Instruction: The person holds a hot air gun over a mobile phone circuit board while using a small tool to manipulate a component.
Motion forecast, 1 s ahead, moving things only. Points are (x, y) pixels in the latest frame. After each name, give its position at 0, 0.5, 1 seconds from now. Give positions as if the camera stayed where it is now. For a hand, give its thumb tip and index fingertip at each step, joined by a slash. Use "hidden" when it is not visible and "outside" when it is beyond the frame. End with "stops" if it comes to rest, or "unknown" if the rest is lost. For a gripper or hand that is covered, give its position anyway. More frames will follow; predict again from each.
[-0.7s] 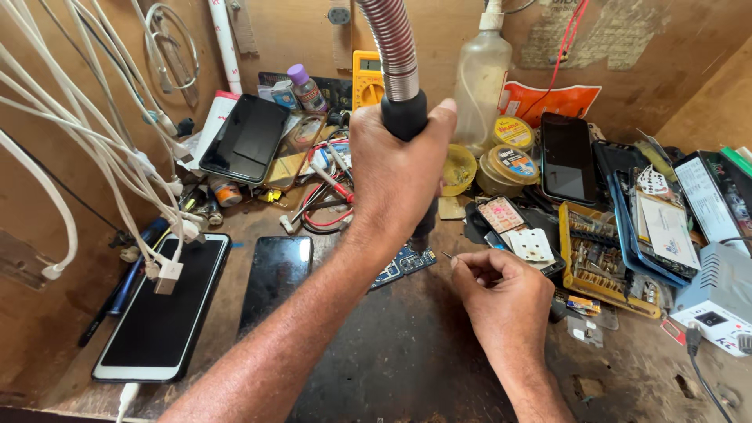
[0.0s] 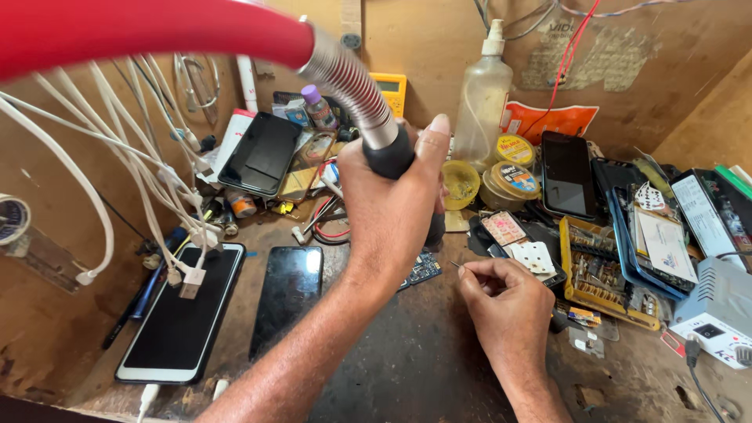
hot air gun with red hose: (390, 155) (376, 189) (376, 207)
left hand: (442, 124)/(425, 176) (423, 144)/(409, 190) (421, 160)/(422, 201)
right hand: (466, 272)/(469, 269) (459, 275)/(471, 261) (465, 263)/(477, 256)

